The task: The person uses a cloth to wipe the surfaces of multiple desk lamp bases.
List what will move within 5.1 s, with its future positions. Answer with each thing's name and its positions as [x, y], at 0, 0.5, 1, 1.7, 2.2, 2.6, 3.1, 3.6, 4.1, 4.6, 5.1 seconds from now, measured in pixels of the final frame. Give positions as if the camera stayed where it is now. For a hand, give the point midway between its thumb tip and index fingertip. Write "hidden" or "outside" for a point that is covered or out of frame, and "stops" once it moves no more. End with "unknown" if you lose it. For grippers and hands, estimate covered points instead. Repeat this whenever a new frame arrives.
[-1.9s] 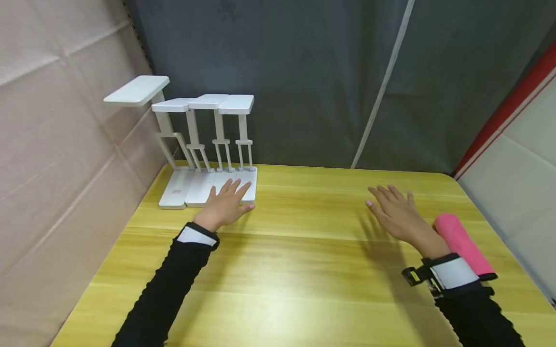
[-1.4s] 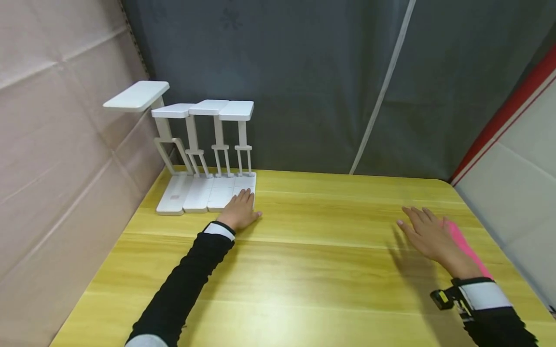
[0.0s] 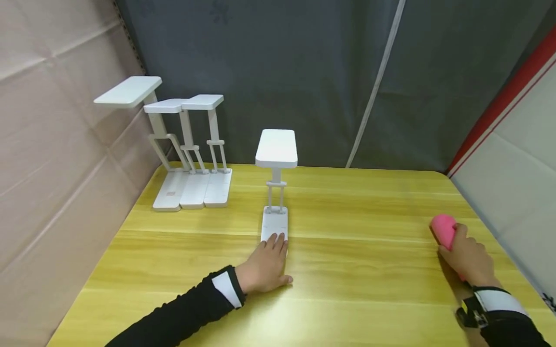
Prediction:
white folding desk lamp: [276, 183] [297, 209] [297, 210] [297, 210] [298, 210] [298, 210] [298, 210] [298, 209] hidden hidden hidden
rolled pink cloth: [447, 233] [442, 236] [348, 240] [307, 258] [306, 279] [292, 247] [300, 278] [330, 229] [320, 243] [326, 280] [331, 240]
left hand: [292, 263] [306, 297] [285, 260] [286, 260] unknown
right hand: [457, 239] [452, 244] [357, 244] [309, 264] [310, 280] [296, 250] [303, 284] [331, 235] [323, 249] [330, 287] [333, 244]

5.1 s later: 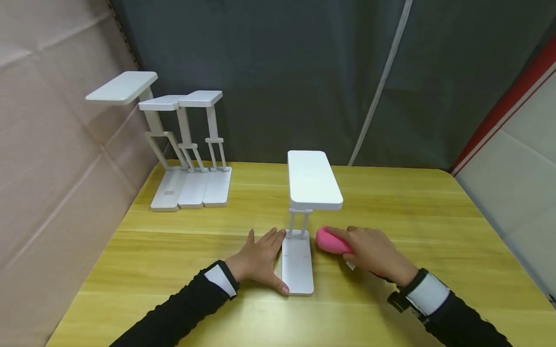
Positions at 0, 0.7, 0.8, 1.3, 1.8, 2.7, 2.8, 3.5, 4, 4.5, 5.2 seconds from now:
rolled pink cloth: [335, 243] [326, 253] [328, 262] [335, 290] [294, 311] [317, 317] [298, 324] [322, 315] [310, 247] [311, 283] [298, 249]
right hand: [337, 245] [327, 256] [330, 265] [336, 296] [300, 317] [321, 319] [305, 324] [328, 315] [315, 248] [314, 285] [304, 247]

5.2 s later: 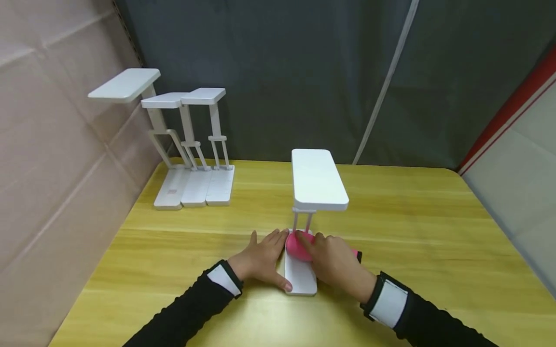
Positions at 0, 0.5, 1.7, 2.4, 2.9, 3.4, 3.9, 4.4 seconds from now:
rolled pink cloth: [301, 249] [304, 281] [327, 254] [338, 255] [326, 251] [337, 302] [295, 314] [320, 316]
right hand: [307, 247] [309, 283] [330, 256] [342, 257] [330, 253] [336, 302] [297, 314] [326, 317]

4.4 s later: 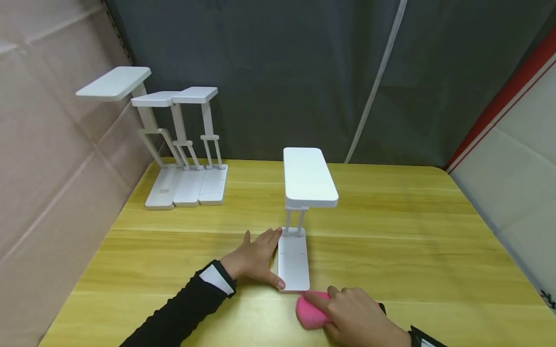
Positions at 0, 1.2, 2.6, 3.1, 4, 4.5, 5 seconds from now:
rolled pink cloth: [313, 312] [329, 278] [299, 243] [299, 267] [290, 249] [301, 283] [309, 316]
right hand: [319, 313] [329, 279] [302, 246] [300, 270] [292, 248] [301, 287] [313, 314]

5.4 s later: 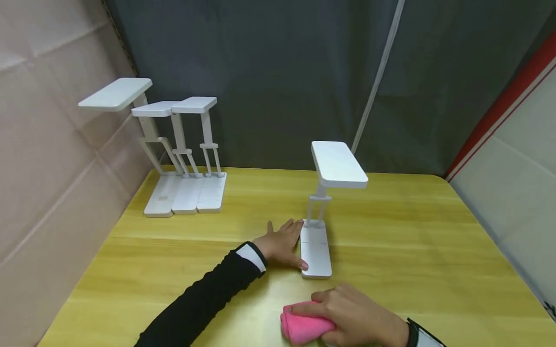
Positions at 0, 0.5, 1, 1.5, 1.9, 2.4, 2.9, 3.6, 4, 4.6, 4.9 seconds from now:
white folding desk lamp: [320, 198] [357, 178] [374, 172] stops
white folding desk lamp: [208, 146] [208, 146] [208, 146] [208, 146] [207, 146] [214, 151] [244, 173] [290, 201] stops
rolled pink cloth: [306, 325] [327, 325] [337, 327] [322, 333] [308, 329] [309, 330] [321, 324] [331, 313] [322, 251] [304, 252] [306, 268]
left hand: [308, 245] [343, 223] [359, 216] [266, 188] [206, 191] [220, 199] [247, 229] [289, 264] [284, 256] [284, 257] unknown
right hand: [308, 327] [321, 338] [332, 341] [319, 336] [307, 332] [313, 331] [321, 325] [333, 313] [323, 253] [305, 254] [307, 271]

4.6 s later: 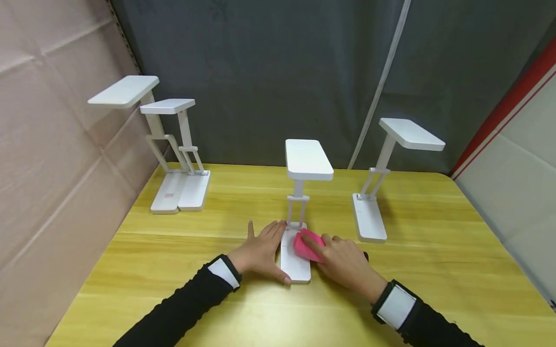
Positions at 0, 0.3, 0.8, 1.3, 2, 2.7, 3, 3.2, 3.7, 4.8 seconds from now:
rolled pink cloth: [309, 248] [312, 263] [308, 268] [295, 244] [308, 282] [292, 251] [298, 269] [310, 279] [306, 245] [317, 227]
right hand: [310, 250] [313, 266] [307, 270] [297, 244] [306, 278] [297, 253] [301, 273] [310, 275] [309, 248] [324, 227]

